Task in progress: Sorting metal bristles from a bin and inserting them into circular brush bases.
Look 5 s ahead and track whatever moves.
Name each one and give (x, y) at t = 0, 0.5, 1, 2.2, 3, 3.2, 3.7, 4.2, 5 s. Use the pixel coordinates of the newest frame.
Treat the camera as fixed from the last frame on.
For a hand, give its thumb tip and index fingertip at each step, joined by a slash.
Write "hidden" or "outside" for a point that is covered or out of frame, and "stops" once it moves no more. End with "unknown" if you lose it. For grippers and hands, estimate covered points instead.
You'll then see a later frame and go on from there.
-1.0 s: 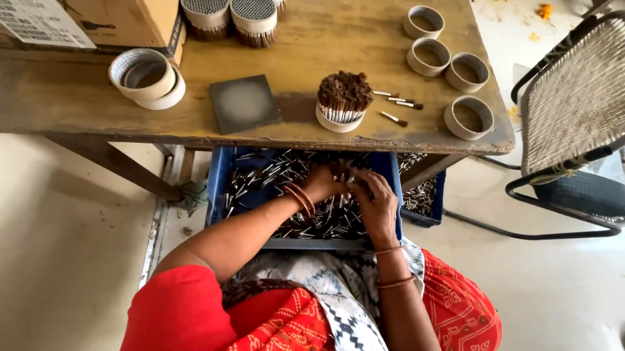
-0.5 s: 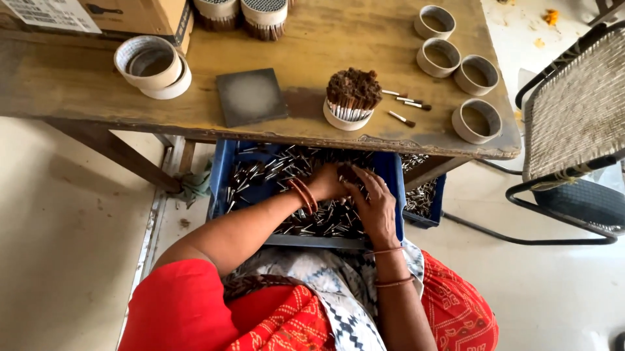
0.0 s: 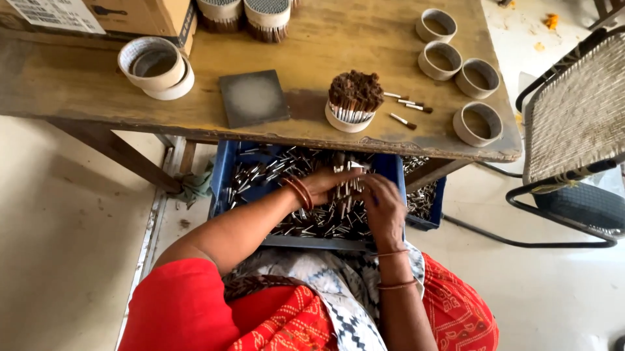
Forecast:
bunch of brown bristle tufts with metal ferrules: (347, 177) (348, 174) (345, 189) (345, 195) (342, 180) (345, 172) (347, 175) (344, 175) (345, 190)
left hand: (357, 174)/(360, 174) (356, 189)/(353, 174) (357, 198)/(364, 191) (352, 202)/(360, 195) (351, 182)/(356, 182) (354, 171)/(357, 172) (355, 193)/(352, 174) (355, 189)/(352, 176) (356, 206)/(365, 191)
right hand: (362, 186)/(365, 177) (357, 189)/(360, 181) (337, 204)/(354, 166) (337, 206)/(353, 167) (382, 186)/(383, 175) (354, 191)/(356, 180) (359, 186)/(364, 173) (359, 190)/(357, 183) (333, 208)/(349, 167)

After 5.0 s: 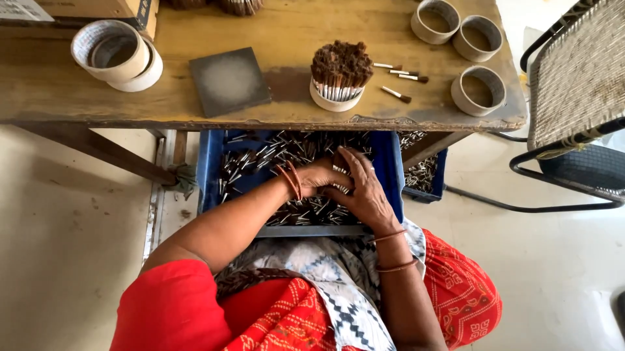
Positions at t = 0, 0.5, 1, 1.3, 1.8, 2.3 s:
bunch of brown bristle tufts with metal ferrules: (340, 174) (335, 164) (342, 172) (342, 176) (343, 174) (359, 173)
left hand: (352, 189)/(361, 173) (341, 149)/(347, 150) (355, 173)/(363, 165) (337, 189)/(353, 182) (340, 189)/(347, 171) (357, 191)/(367, 142)
right hand: (327, 194)/(341, 149) (332, 187)/(327, 176) (356, 172)/(362, 151) (333, 194)/(346, 149) (347, 183)/(355, 155) (367, 165)/(366, 159)

